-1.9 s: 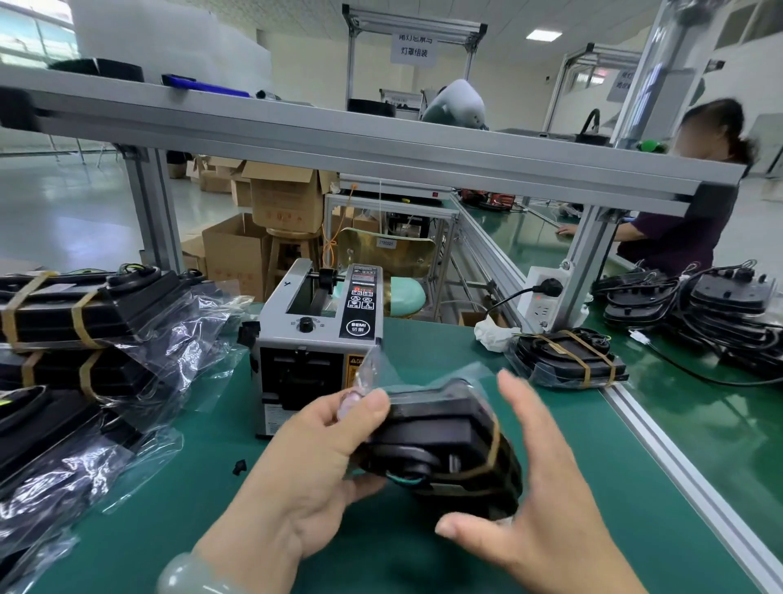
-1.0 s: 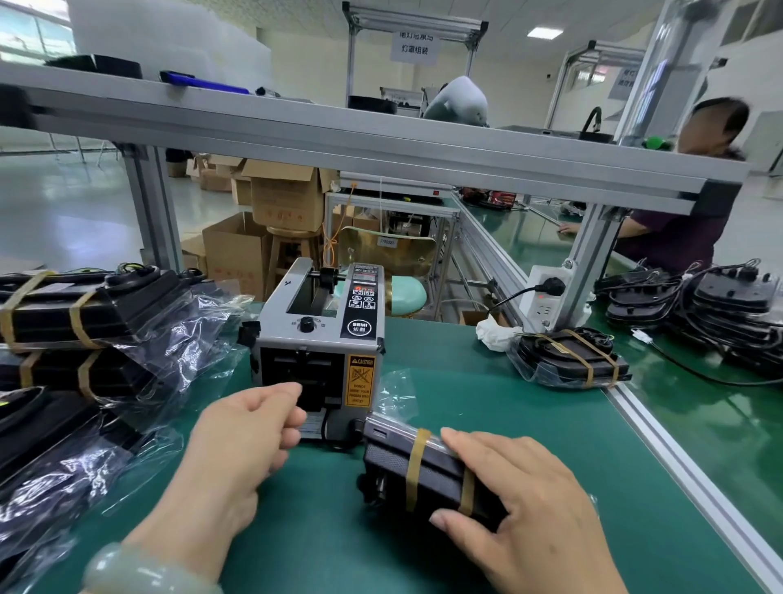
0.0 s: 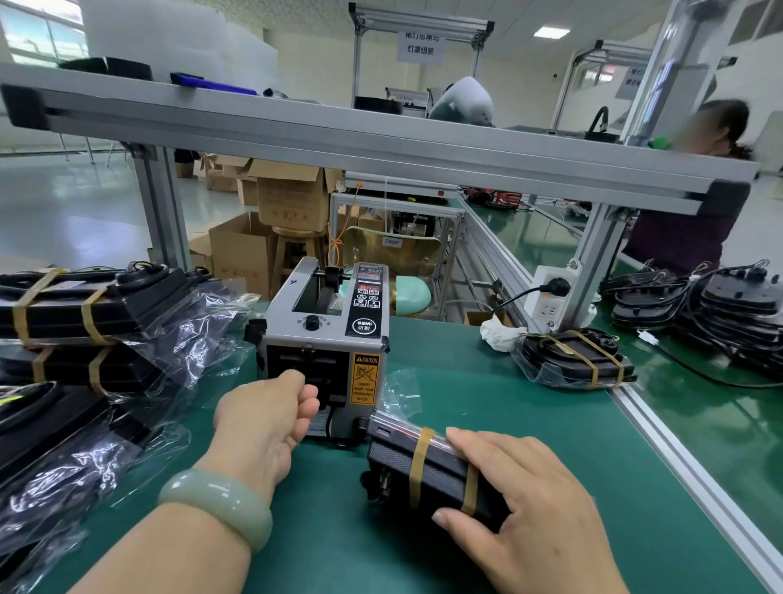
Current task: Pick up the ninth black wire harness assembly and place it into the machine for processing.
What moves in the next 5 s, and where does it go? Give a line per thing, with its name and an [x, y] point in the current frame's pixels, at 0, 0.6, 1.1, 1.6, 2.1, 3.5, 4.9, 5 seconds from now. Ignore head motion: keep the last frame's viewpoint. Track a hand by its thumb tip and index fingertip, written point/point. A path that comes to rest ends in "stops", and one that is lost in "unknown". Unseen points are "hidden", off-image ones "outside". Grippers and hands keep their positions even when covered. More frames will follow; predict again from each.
left hand: [298, 375]/[303, 378] [303, 363]/[306, 370] [326, 387]/[330, 403] [364, 416]/[378, 426] [370, 415]/[387, 432] [377, 417]/[375, 438] [373, 403]/[394, 399] [361, 397]/[388, 399]
right hand: [435, 529]/[442, 437] [433, 529]/[443, 436] [436, 529]/[442, 439] [428, 541]/[440, 444] [427, 547]/[440, 445] [423, 546]/[439, 443] [463, 488]/[475, 447] [463, 523]/[465, 412]

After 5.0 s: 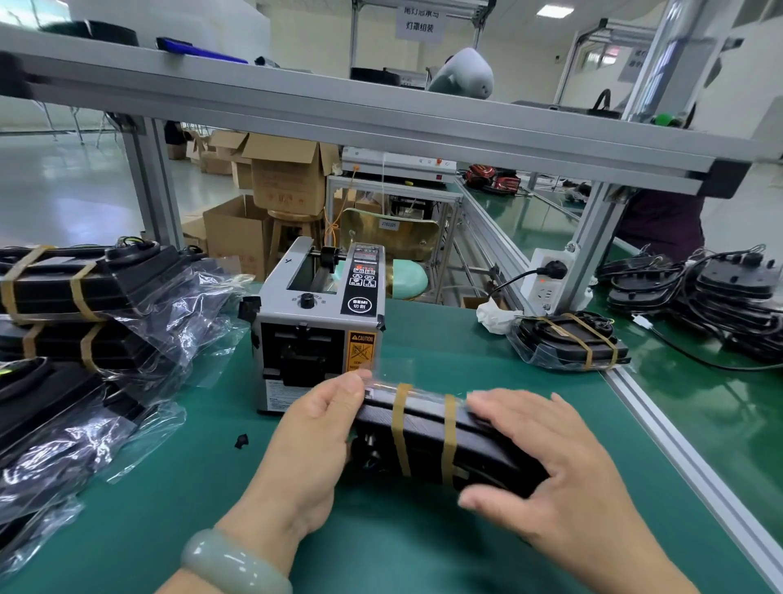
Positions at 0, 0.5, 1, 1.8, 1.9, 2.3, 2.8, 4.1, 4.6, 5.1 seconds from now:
black lamp and wire harness assembly with tan bands: [440, 441] [431, 443] [450, 436] [446, 436] [447, 435] [446, 436] [442, 435] [425, 442] stops
left hand: [357, 375]/[383, 378] [330, 373]/[358, 369] [295, 345]/[300, 355] [296, 352]/[300, 360] [298, 342]/[300, 355] [292, 348]/[297, 352] [295, 344]/[299, 349] [410, 412]/[434, 426] [406, 420]/[428, 427] [408, 416]/[427, 436]
right hand: [456, 496]/[460, 389] [460, 507]/[448, 417] [469, 494]/[464, 403] [462, 494]/[458, 407] [463, 495]/[461, 406] [461, 496]/[459, 407] [458, 493]/[456, 409] [427, 496]/[432, 417] [421, 494]/[426, 423] [419, 496]/[427, 426]

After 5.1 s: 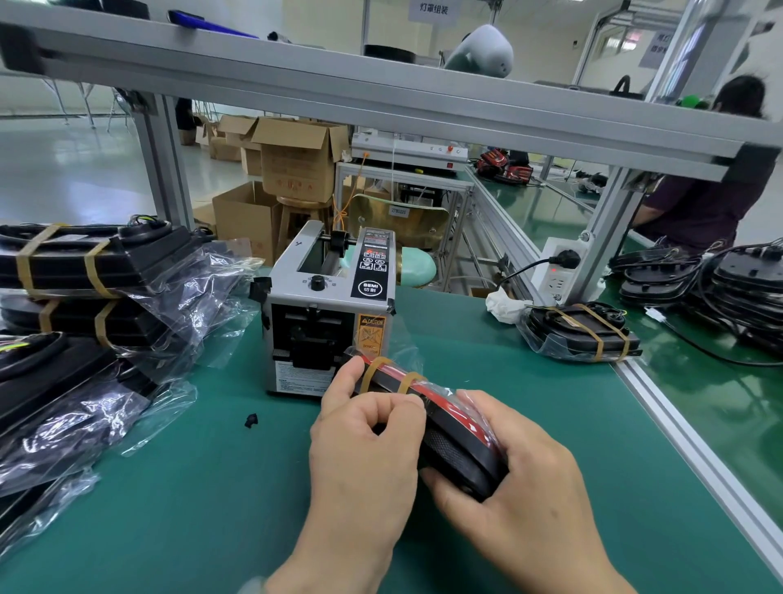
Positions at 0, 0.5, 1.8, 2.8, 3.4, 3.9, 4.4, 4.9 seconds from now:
black lamp and wire harness assembly with tan bands: [431, 423] [430, 423] [440, 433] [489, 410] [486, 413] [480, 420] [466, 420] [467, 417]
left hand: [417, 399]/[436, 419] [430, 398]/[438, 404] [417, 479]/[423, 398] [308, 324]/[311, 336] [311, 330]/[317, 339] [432, 389]/[435, 409] [433, 396]/[441, 441] [435, 394]/[449, 418]
right hand: [428, 477]/[437, 409] [426, 473]/[432, 410] [470, 448]/[505, 372] [451, 440]/[496, 381] [454, 447]/[493, 382] [451, 455]/[481, 386] [435, 434]/[477, 381] [436, 425]/[485, 377]

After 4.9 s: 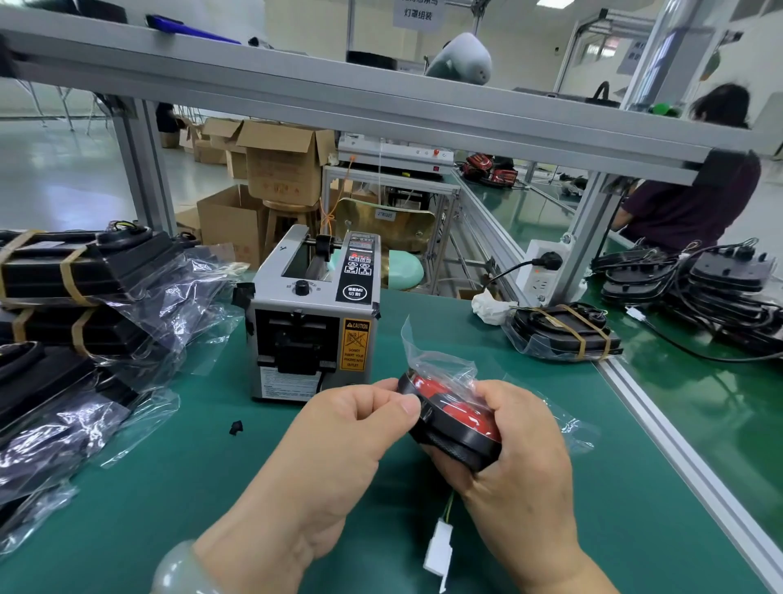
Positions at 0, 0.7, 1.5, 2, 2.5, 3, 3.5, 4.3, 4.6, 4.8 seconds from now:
black lamp and wire harness assembly with tan bands: [450, 419] [453, 418] [454, 417] [451, 419] [454, 419] [451, 420] [447, 420] [425, 415] stops
left hand: [419, 397]/[433, 421] [423, 396]/[436, 421] [425, 394]/[443, 419] [428, 398]/[435, 419] [420, 395]/[439, 427] [426, 403]/[433, 433] [449, 391]/[398, 355] [351, 363]/[388, 385] [309, 361]/[315, 353] [287, 344]/[288, 351]
right hand: [421, 428]/[468, 379] [425, 430]/[469, 379] [426, 427]/[471, 377] [419, 433]/[465, 387] [422, 429]/[468, 385] [420, 428]/[466, 385] [417, 441]/[464, 381] [448, 477]/[458, 382] [432, 490]/[447, 390] [434, 484]/[449, 389]

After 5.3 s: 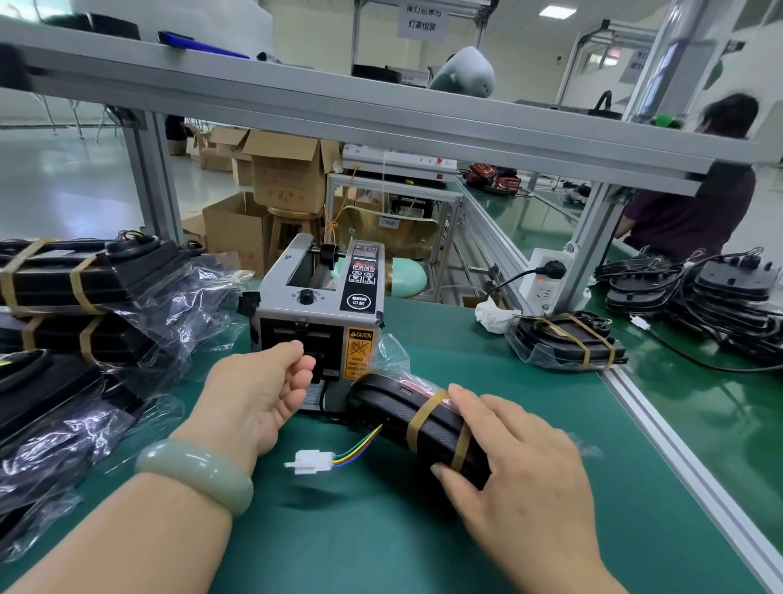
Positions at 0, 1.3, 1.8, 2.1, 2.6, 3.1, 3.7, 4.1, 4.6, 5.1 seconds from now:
left hand: [302, 341]/[304, 351] [301, 336]/[298, 348] [292, 340]/[294, 352] [294, 345]/[299, 352] [298, 336]/[302, 350] [297, 344]/[302, 353] [371, 385]/[380, 415] [388, 389]/[396, 419] [389, 383]/[391, 425] [391, 378]/[398, 405]
right hand: [435, 495]/[452, 398] [435, 500]/[453, 401] [435, 499]/[455, 401] [435, 502]/[454, 403] [435, 502]/[454, 403] [437, 501]/[457, 403] [435, 507]/[452, 409] [434, 512]/[452, 410] stops

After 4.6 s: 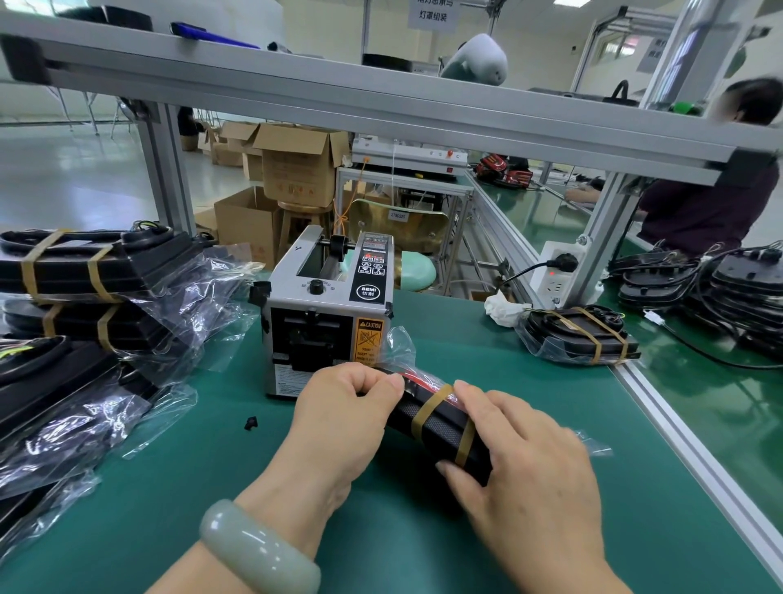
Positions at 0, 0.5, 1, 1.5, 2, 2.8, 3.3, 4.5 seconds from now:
black lamp and wire harness assembly with tan bands: [432, 420] [431, 420] [431, 419] [431, 420] [434, 421] [419, 416] [438, 425] [456, 422]
left hand: [398, 373]/[399, 413] [400, 367]/[406, 394] [397, 369]/[399, 405] [403, 367]/[408, 392] [413, 373]/[400, 387] [369, 395]/[368, 385] [340, 355]/[344, 361] [349, 375]/[354, 390]
right hand: [441, 502]/[459, 400] [441, 503]/[460, 401] [440, 505]/[459, 403] [440, 505]/[459, 403] [447, 500]/[460, 405] [463, 476]/[486, 376] [454, 482]/[476, 389] [448, 470]/[477, 391]

